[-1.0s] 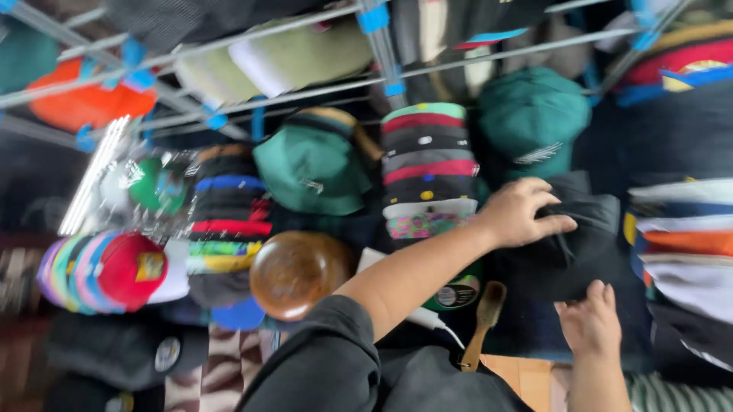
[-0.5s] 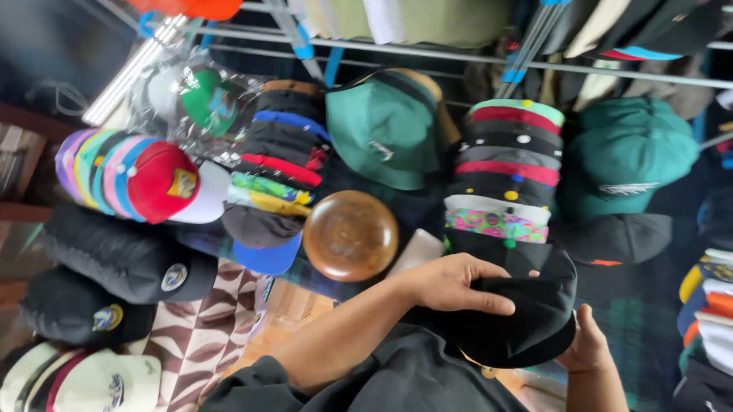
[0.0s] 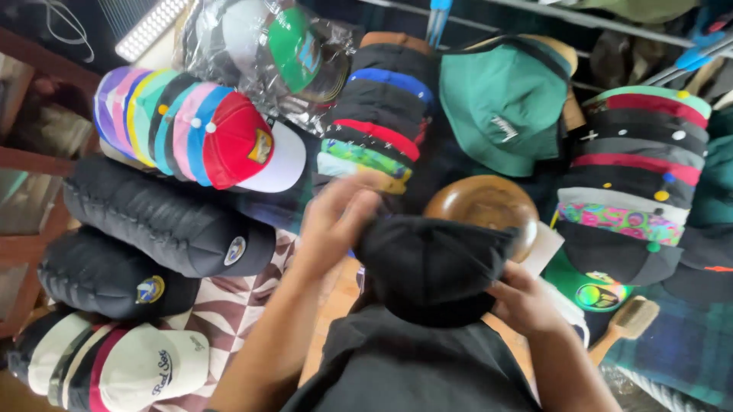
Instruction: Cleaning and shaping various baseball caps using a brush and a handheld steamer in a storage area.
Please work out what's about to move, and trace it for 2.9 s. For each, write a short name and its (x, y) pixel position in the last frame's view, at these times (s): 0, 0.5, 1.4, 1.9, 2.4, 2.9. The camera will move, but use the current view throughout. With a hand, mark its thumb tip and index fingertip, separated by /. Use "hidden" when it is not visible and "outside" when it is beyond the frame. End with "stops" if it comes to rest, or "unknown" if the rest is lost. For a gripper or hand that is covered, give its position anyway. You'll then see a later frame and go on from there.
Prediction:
plain black baseball cap: (433, 267) (370, 228) (366, 232) (362, 224) stops
left hand: (375, 200)/(386, 189) (330, 255)/(326, 246) (321, 223)/(320, 206) (330, 171)/(335, 164) (332, 149)/(336, 140) (339, 143)/(348, 137)
right hand: (484, 284)/(473, 279) (381, 253)/(400, 257) (398, 243)/(418, 226) (410, 190)/(428, 184) (428, 177)/(445, 171) (424, 169)/(435, 164)

